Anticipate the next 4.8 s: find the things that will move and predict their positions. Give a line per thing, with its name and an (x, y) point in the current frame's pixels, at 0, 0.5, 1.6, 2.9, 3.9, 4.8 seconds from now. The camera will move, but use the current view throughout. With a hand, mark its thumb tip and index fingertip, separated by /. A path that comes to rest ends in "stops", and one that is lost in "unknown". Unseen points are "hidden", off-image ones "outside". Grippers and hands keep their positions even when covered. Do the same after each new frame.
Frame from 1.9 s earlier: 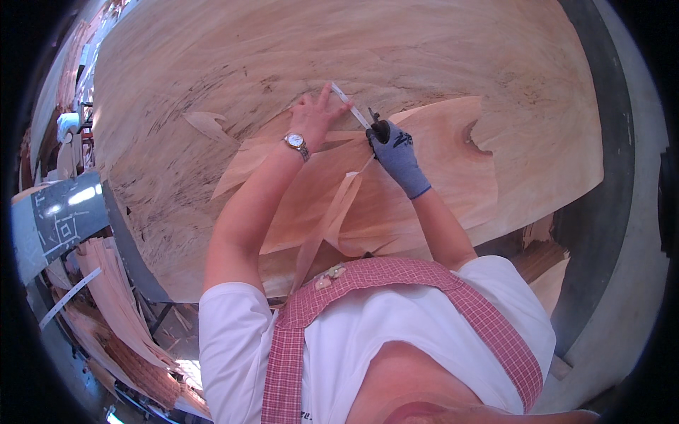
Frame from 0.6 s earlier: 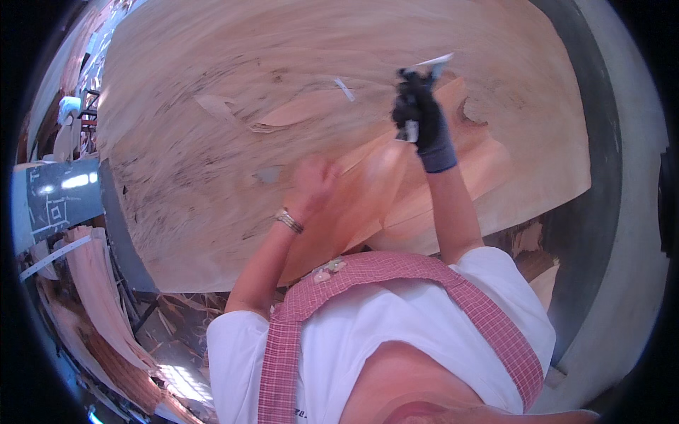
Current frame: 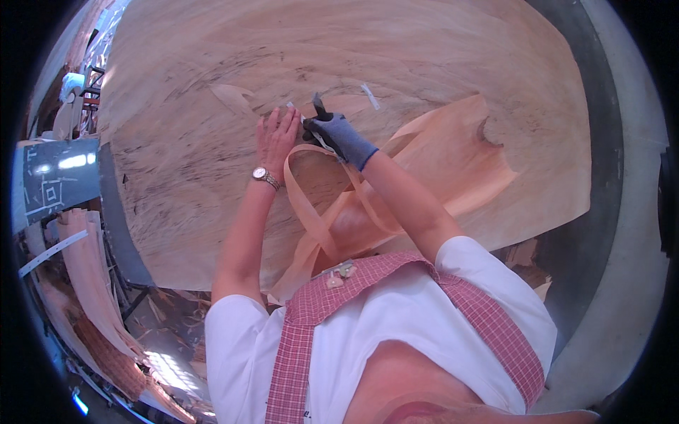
thin orange wood veneer sheet: (414, 185) (414, 185) (404, 201) (417, 206) (319, 187) (313, 192)
small dark utility knife: (320, 110) (346, 107) (467, 141) (418, 182) (312, 176) (335, 155)
white paper tape strip: (301, 119) (328, 118) (419, 141) (282, 336) (224, 277) (278, 314)
left hand: (291, 129)/(297, 107) (297, 126)/(302, 107) (345, 188)/(349, 193) (320, 223)/(308, 202) (229, 169)/(224, 163) (272, 192)/(239, 185)
right hand: (306, 119)/(306, 124) (335, 119)/(337, 126) (463, 123)/(451, 119) (414, 187)/(414, 174) (317, 184)/(321, 164) (331, 177)/(340, 143)

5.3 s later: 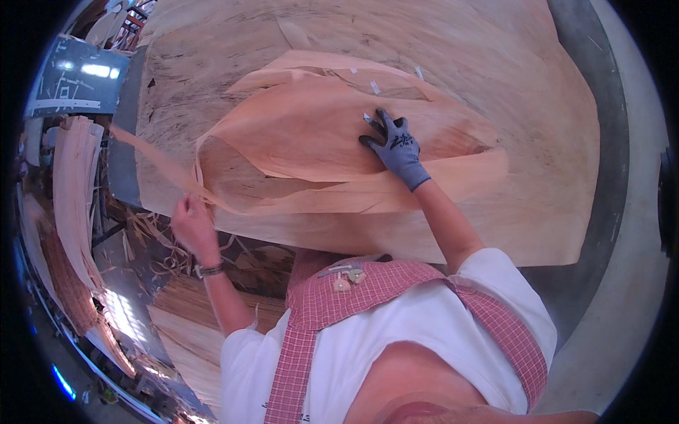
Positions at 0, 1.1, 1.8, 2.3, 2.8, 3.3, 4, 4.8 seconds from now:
thin orange wood veneer sheet: (339, 143) (337, 147) (337, 147) (337, 147) (337, 147) (360, 154) (370, 169) (336, 212)
small dark utility knife: (371, 122) (277, 114) (395, 110) (320, 95) (420, 142) (408, 115) (411, 208) (325, 139)
white paper tape strip: (256, 316) (277, 243) (281, 242) (281, 242) (269, 238) (272, 237) (263, 238) (246, 250)
left hand: (195, 198)/(189, 194) (268, 116)/(262, 100) (289, 116)/(251, 96) (292, 118)/(254, 95) (291, 116)/(256, 95) (292, 111)/(263, 73) (284, 113)/(265, 76) (251, 35)/(265, 39)
right hand: (364, 141)/(383, 112) (288, 124)/(286, 111) (393, 109)/(389, 107) (327, 94)/(327, 89) (426, 150)/(426, 141) (418, 118)/(418, 103) (427, 211)/(420, 192) (313, 180)/(307, 157)

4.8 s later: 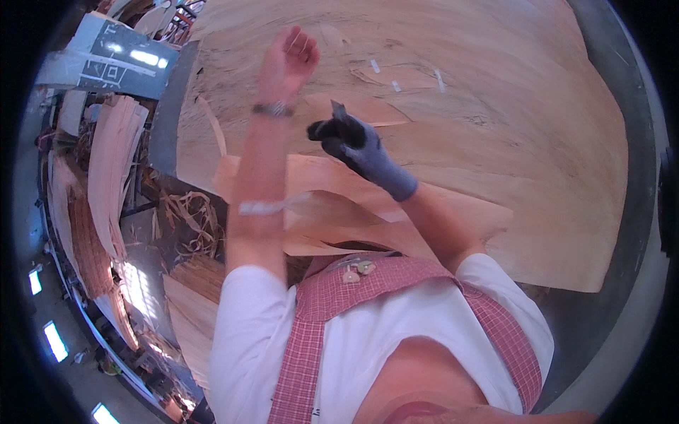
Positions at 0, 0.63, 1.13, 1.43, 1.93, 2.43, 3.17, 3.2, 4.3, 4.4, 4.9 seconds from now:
thin orange wood veneer sheet: (355, 201) (355, 201) (355, 201) (355, 201) (355, 201) (355, 201) (370, 126) (364, 115) (264, 71) (259, 82) (249, 103)
small dark utility knife: (341, 114) (343, 161) (366, 96) (363, 95) (369, 130) (428, 110) (416, 172) (415, 161) (244, 119) (244, 136) (299, 62)
white paper tape strip: (263, 207) (313, 177) (344, 100) (360, 105) (386, 114) (409, 124) hidden hidden hidden hidden hidden
left hand: (289, 32)/(300, 36) (337, 106)/(336, 96) (333, 112)/(337, 99) (337, 110)/(344, 95) (348, 149)/(362, 132) (354, 151)/(363, 128) (263, 142)/(263, 145) (252, 136)/(253, 140) (232, 121)/(255, 113) (216, 124)/(238, 116) (216, 144)/(220, 144)
right hand: (327, 146)/(325, 129) (342, 173)/(345, 171) (354, 105)/(354, 110) (368, 101)/(377, 101) (366, 138)/(373, 138) (420, 121)/(438, 116) (394, 180)/(412, 161) (389, 167)/(408, 147) (256, 116)/(250, 100) (251, 128)/(246, 108) (301, 68)/(310, 57)

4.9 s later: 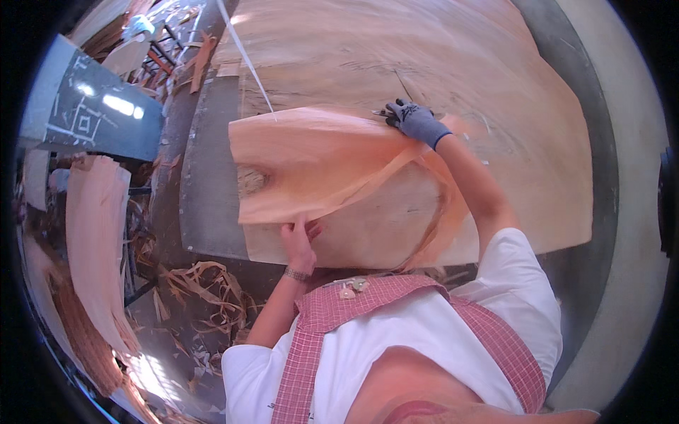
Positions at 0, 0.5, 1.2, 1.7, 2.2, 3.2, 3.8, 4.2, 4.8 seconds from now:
thin orange wood veneer sheet: (334, 159) (329, 182) (329, 152) (317, 157) (306, 164) (298, 167) (235, 171) stops
small dark utility knife: (384, 113) (396, 150) (409, 98) (354, 119) (347, 137) (343, 150) (308, 102) (270, 153) (298, 173)
left hand: (302, 212)/(302, 211) (276, 229)/(279, 228) (309, 204)/(315, 206) (311, 206)/(314, 210) (310, 229)/(315, 229) (295, 176)/(284, 158) (277, 167)/(269, 150) (255, 172)/(240, 142) (254, 173)/(251, 149)
right hand: (390, 121)/(393, 108) (399, 158)/(408, 149) (415, 104)/(419, 93) (357, 128)/(359, 107) (352, 143)/(352, 123) (349, 154)/(349, 132) (310, 108)/(312, 117) (278, 156)/(278, 146) (308, 178)/(303, 168)

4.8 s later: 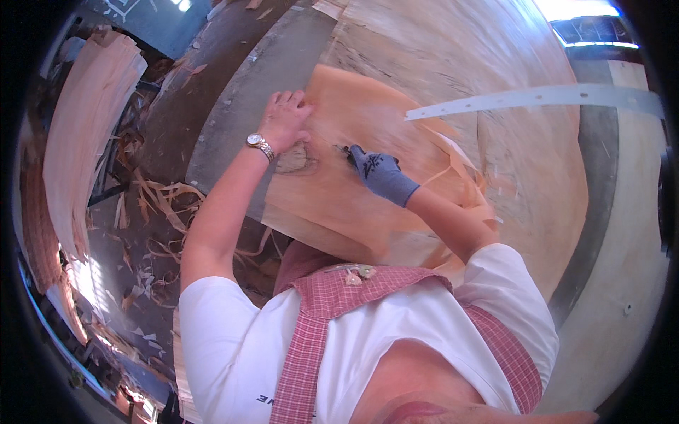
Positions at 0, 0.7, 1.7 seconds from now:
small dark utility knife: (348, 152) (431, 158) (409, 146)
left hand: (304, 132)/(313, 105) (342, 114)/(342, 86) (343, 121)/(346, 72)
right hand: (357, 162)/(355, 150) (435, 164)/(433, 160) (414, 157)/(417, 147)

